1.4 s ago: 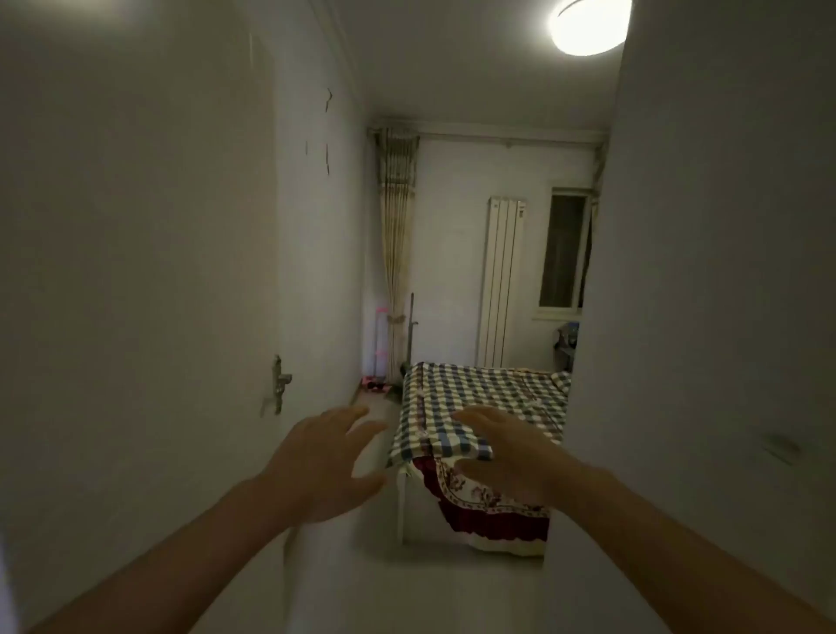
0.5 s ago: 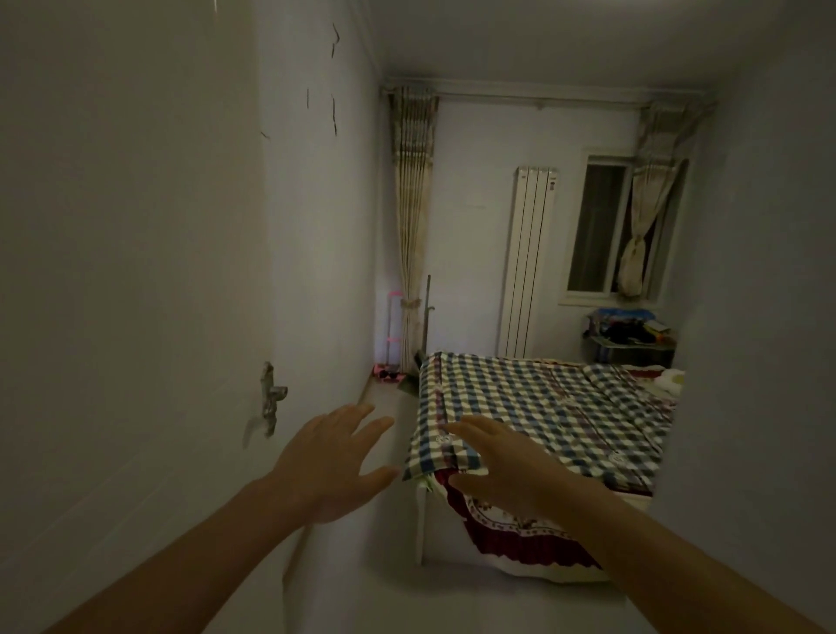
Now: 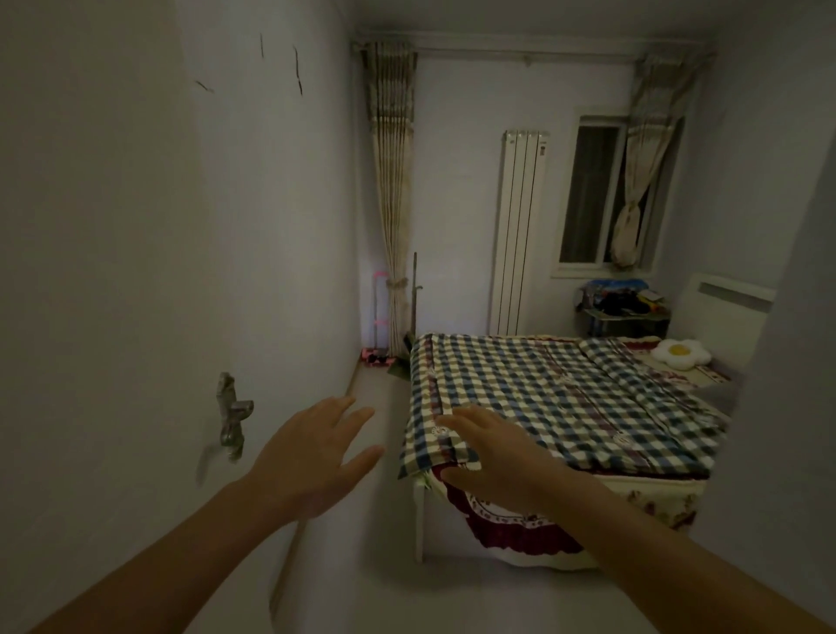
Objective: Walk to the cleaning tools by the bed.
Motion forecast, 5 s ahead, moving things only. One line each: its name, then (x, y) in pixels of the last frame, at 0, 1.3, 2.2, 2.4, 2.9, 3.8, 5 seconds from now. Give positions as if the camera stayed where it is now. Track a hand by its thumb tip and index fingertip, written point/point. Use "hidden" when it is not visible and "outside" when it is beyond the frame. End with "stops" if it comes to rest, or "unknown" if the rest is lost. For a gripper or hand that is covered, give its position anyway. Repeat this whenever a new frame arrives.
left hand: (380, 451)/(374, 398) (418, 332)/(411, 324) (380, 300)/(380, 291) (375, 299)/(375, 291) (374, 296)/(374, 287) (373, 287)/(373, 281) (375, 278)/(376, 272)
right hand: (440, 466)/(432, 411) (443, 348)/(435, 326) (405, 315)/(401, 294) (404, 315)/(401, 296) (400, 307)/(398, 292) (398, 294)/(396, 284) (393, 284)/(393, 276)

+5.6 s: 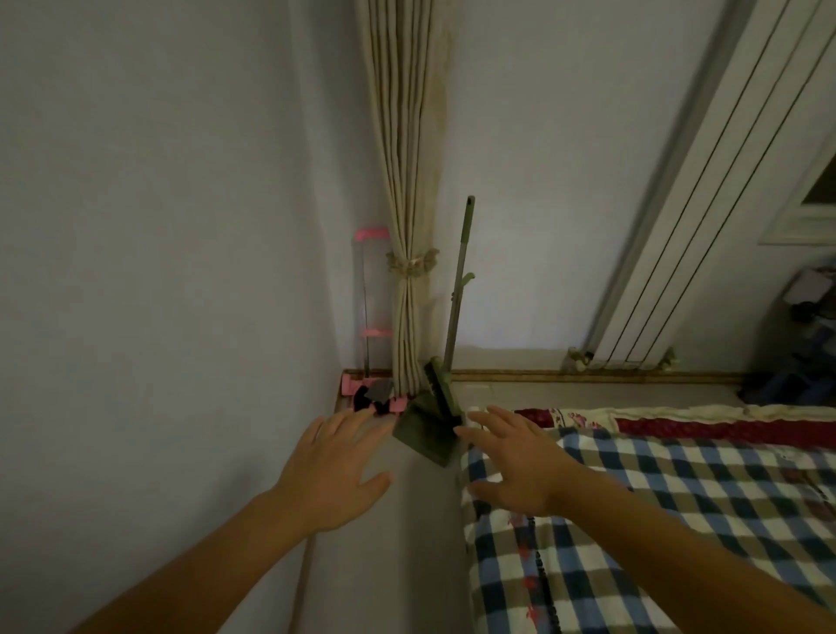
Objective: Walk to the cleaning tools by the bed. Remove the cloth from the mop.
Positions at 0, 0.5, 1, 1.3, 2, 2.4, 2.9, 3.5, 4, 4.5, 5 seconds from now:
left hand: (390, 473)/(390, 409) (396, 383)/(392, 348) (388, 357)/(381, 330) (386, 326)/(381, 303) (373, 297)/(374, 285) (364, 299)/(362, 291) (366, 306)/(363, 301) (373, 357)/(369, 339) (371, 385)/(370, 370) (373, 409)/(372, 391) (387, 410)/(383, 393)
right hand: (465, 480)/(453, 418) (455, 397)/(444, 358) (447, 367)/(438, 335) (433, 342)/(427, 314) (406, 304)/(405, 284) (404, 306)/(403, 286) (402, 322)/(396, 302) (398, 361)/(393, 340) (389, 387)/(386, 371) (393, 406)/(390, 391) (393, 414)/(391, 394)

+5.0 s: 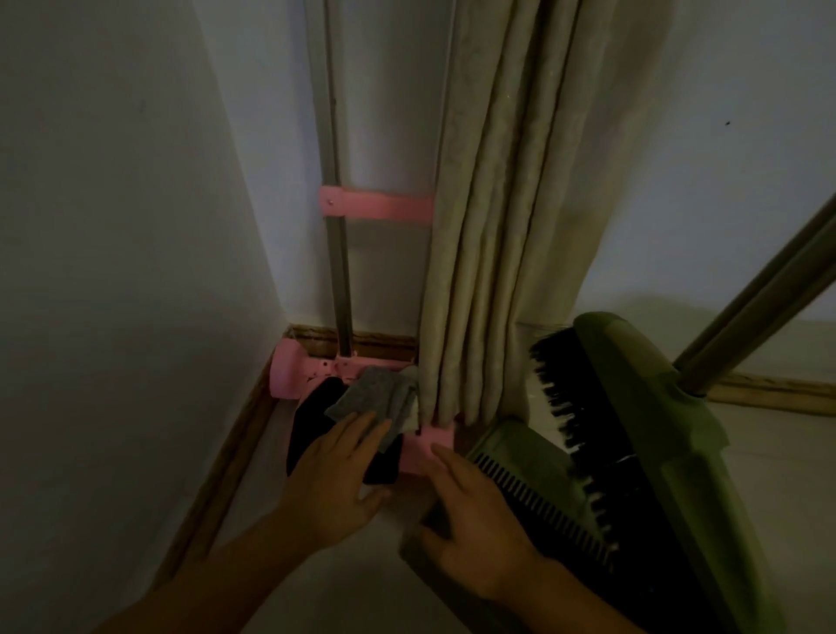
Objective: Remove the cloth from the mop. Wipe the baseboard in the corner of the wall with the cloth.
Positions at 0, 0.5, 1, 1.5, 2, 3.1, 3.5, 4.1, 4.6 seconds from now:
dark gray cloth: (378, 399) (378, 399) (380, 392) (381, 401) (349, 416) (254, 611) (269, 591) (207, 501) (196, 533)
left hand: (392, 491)/(385, 421) (404, 452)/(390, 391) (386, 432)/(389, 396) (358, 417)/(366, 384) (320, 425)/(338, 371) (200, 629)/(246, 565) (218, 622)/(241, 538) outside/(150, 560) outside/(99, 561)
right hand: (412, 527)/(411, 440) (422, 519)/(434, 449) (422, 518)/(426, 444) (410, 501)/(406, 425) (350, 448)/(359, 375) (272, 606)/(252, 572) (289, 578)/(279, 565) (210, 525)/(224, 487) (146, 584)/(199, 524)

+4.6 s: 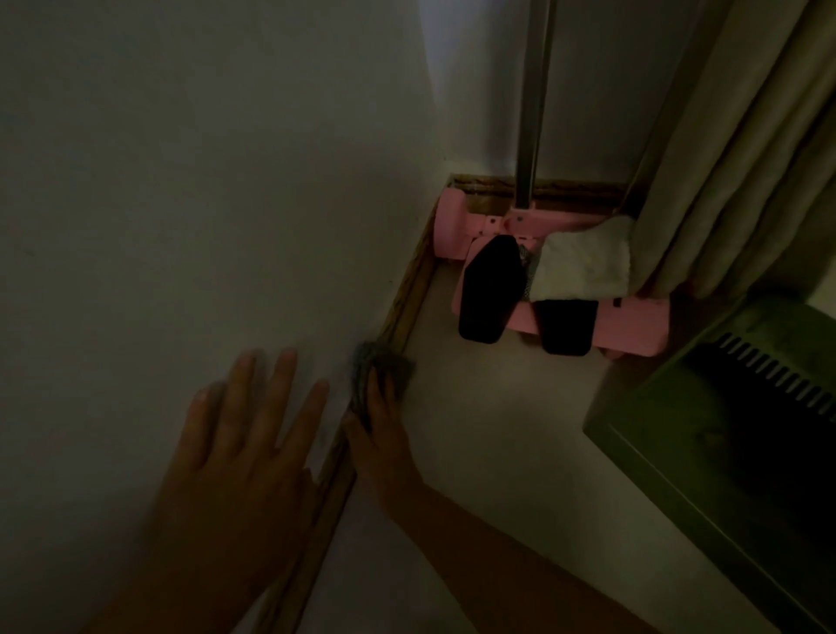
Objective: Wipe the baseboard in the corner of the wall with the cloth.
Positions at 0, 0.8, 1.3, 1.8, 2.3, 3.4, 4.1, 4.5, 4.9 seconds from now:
dark gray cloth: (381, 373) (384, 371) (399, 353) (372, 433) (373, 419) (357, 480) (337, 511) (344, 491) (333, 527)
left hand: (311, 452)/(309, 378) (301, 470)/(298, 402) (319, 447)/(296, 413) (308, 477)/(297, 406) (322, 431)/(306, 411) (316, 481)/(317, 394) (248, 558)/(263, 471) (224, 581)/(247, 488) (210, 631)/(233, 531)
right hand: (344, 408)/(381, 366) (330, 403)/(378, 362) (349, 362)/(389, 335) (303, 457)/(358, 414) (298, 441)/(363, 400) (262, 523)/(322, 464) (238, 558)/(322, 478) (265, 530)/(334, 453) (240, 579)/(321, 478)

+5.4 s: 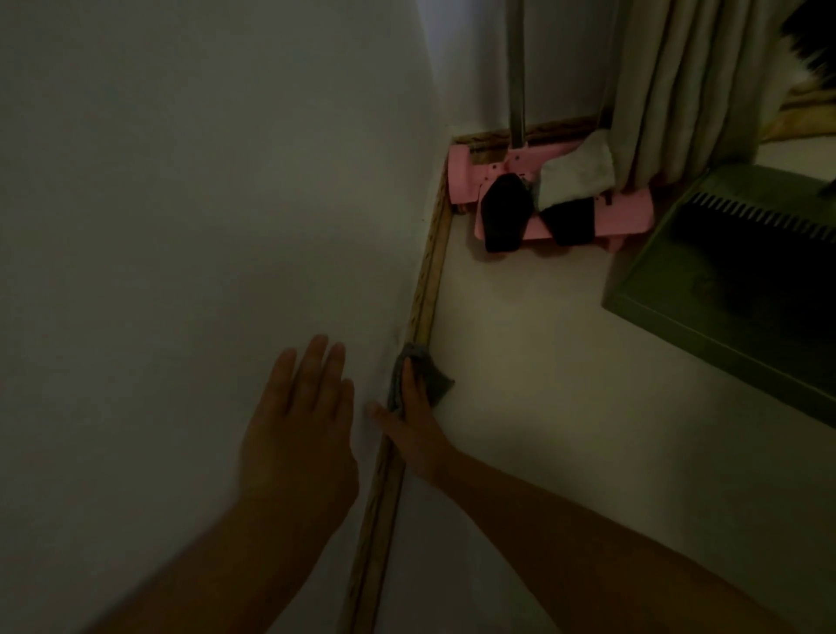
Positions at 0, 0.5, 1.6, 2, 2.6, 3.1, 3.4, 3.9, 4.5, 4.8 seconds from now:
dark gray cloth: (421, 375) (423, 353) (418, 400) (420, 369) (409, 442) (412, 443) (408, 454) (408, 459) (410, 455) (404, 476)
left hand: (365, 428)/(364, 358) (362, 422)/(362, 349) (369, 471)/(357, 394) (371, 468)/(354, 394) (361, 476)/(357, 402) (348, 499)/(354, 419) (348, 516)/(348, 437) (358, 587)/(354, 497) outside/(324, 568) outside/(315, 570)
right hand: (357, 399)/(403, 352) (366, 368)/(411, 333) (374, 422)/(394, 372) (372, 363)/(405, 344) (355, 472)/(393, 417) (367, 461)/(393, 419) (362, 472)/(386, 429) (356, 485)/(384, 432) (351, 483)/(382, 431) (352, 499)/(381, 450)

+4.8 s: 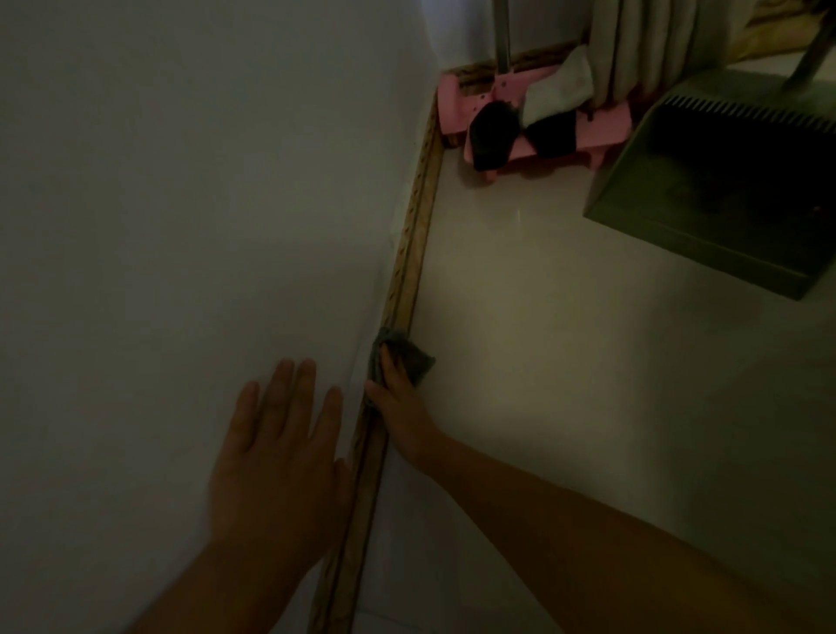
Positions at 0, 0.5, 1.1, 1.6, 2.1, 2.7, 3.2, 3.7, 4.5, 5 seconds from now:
dark gray cloth: (401, 358) (402, 363) (393, 412) (394, 406) (389, 440) (385, 446) (387, 446) (384, 462) (387, 455) (382, 512)
left hand: (343, 461)/(323, 406) (334, 486)/(314, 423) (331, 493)/(314, 427) (330, 488)/(319, 401) (340, 473)/(328, 387) (340, 471)/(320, 384) (346, 480)/(328, 383) (354, 468)/(336, 383) (360, 464)/(339, 387) (353, 486)/(334, 404)
right hand: (354, 374)/(379, 340) (350, 377)/(377, 343) (340, 435)/(370, 392) (334, 416)/(371, 377) (334, 454)/(364, 416) (328, 458)/(358, 422) (344, 461)/(360, 417) (327, 471)/(356, 433) (354, 474)/(350, 451) (302, 535)/(328, 479)

